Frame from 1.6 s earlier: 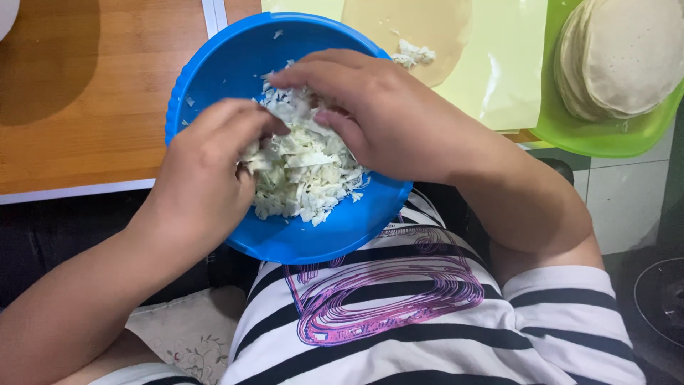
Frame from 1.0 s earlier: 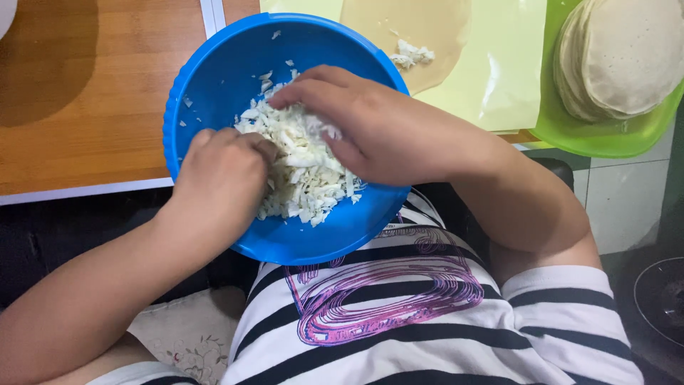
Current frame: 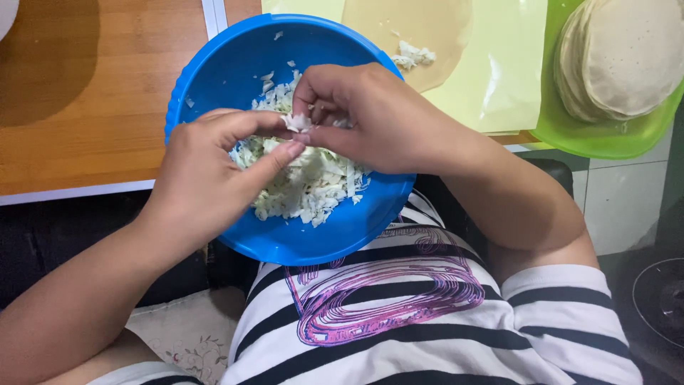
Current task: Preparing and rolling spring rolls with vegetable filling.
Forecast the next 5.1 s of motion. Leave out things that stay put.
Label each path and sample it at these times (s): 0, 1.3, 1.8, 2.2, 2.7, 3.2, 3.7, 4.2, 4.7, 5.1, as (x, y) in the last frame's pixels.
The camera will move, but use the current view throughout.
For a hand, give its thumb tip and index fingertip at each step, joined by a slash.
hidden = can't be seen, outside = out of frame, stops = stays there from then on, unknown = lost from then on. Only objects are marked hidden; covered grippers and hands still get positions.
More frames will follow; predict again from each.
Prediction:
small white cabbage piece: hidden hidden hidden hidden hidden hidden hidden (332, 164) (314, 148) (318, 144)
left hand: (297, 154)/(287, 125) (286, 136)/(282, 120) (288, 134)/(294, 123) (276, 120)/(292, 130) (279, 127)/(285, 131) (298, 216)/(302, 202) (275, 199)/(289, 190) (299, 186)/(315, 144) (304, 166)/(307, 142) (293, 164)/(301, 145)
right hand: (308, 138)/(305, 115) (307, 142)/(305, 125) (305, 138)/(313, 126) (301, 134)/(313, 129) (308, 130)/(311, 128) (322, 144)/(311, 132) (340, 191)/(335, 183) (338, 175)/(333, 158) (323, 164)/(321, 152) (330, 153)/(318, 139)

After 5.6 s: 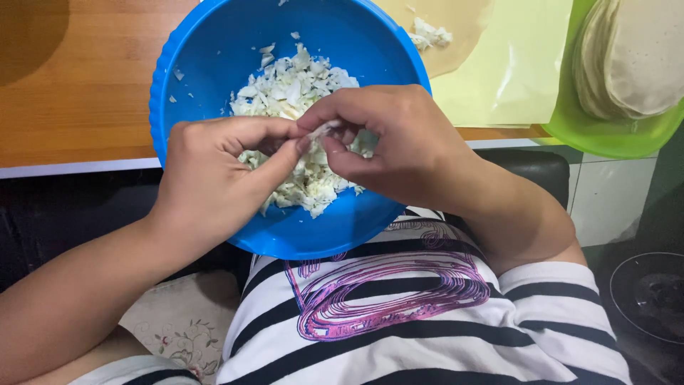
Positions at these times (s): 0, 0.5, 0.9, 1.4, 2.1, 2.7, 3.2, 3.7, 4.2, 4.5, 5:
left hand: (298, 147)/(301, 127) (298, 152)/(289, 134) (303, 154)/(300, 126) (289, 151)/(298, 133) (289, 171)/(291, 148) (282, 180)/(292, 109) (277, 168)/(270, 149) (321, 177)/(301, 167) (294, 163)/(296, 143) (280, 163)/(301, 134) (273, 179)/(293, 145)
right hand: (327, 142)/(306, 123) (309, 151)/(304, 126) (318, 137)/(304, 81) (326, 142)/(306, 90) (328, 131)/(310, 93) (385, 112)/(331, 63) (341, 146)/(294, 106) (334, 167)/(320, 135) (331, 148)/(325, 121) (343, 141)/(315, 109) (328, 141)/(312, 103)

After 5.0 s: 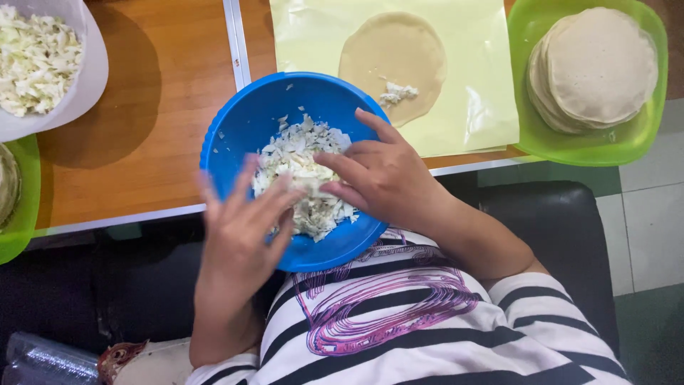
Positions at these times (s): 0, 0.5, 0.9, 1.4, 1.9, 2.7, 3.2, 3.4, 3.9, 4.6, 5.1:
blue plastic bowl of chopped cabbage: (300, 171) (295, 173) (208, 130) (221, 64) stops
round spring roll wrapper with filling: (393, 67) (393, 67) (393, 67) (393, 67) (391, 91) (405, 78) (407, 78) (406, 83) (405, 92) stops
left hand: (291, 217)/(302, 190) (236, 203)/(167, 155) (164, 195)/(88, 160) (161, 151)/(108, 156) (376, 174)/(374, 169) (401, 143)/(407, 131) (400, 134)/(409, 89) (397, 129)/(410, 98) (395, 131)/(405, 103) (393, 132)/(400, 118) (390, 138)/(405, 112)
right hand: (329, 184)/(313, 158) (334, 182)/(325, 166) (422, 100)/(425, 94) (427, 113)/(423, 105) (417, 147)/(420, 138) (417, 144)/(424, 129) (419, 115)/(420, 111) (419, 113)/(418, 108) (422, 127)/(417, 114) (415, 113)/(418, 100) (417, 112)/(457, 55)

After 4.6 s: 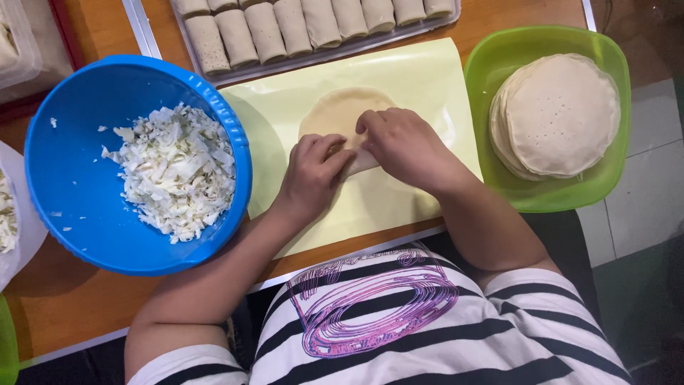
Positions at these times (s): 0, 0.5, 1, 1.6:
left hand: (348, 167)/(352, 153) (347, 172)/(356, 146) (383, 215)/(375, 153) (382, 212)/(375, 154)
right hand: (364, 147)/(366, 134) (370, 143)/(396, 86) (383, 120)/(401, 65) (364, 215)/(377, 150)

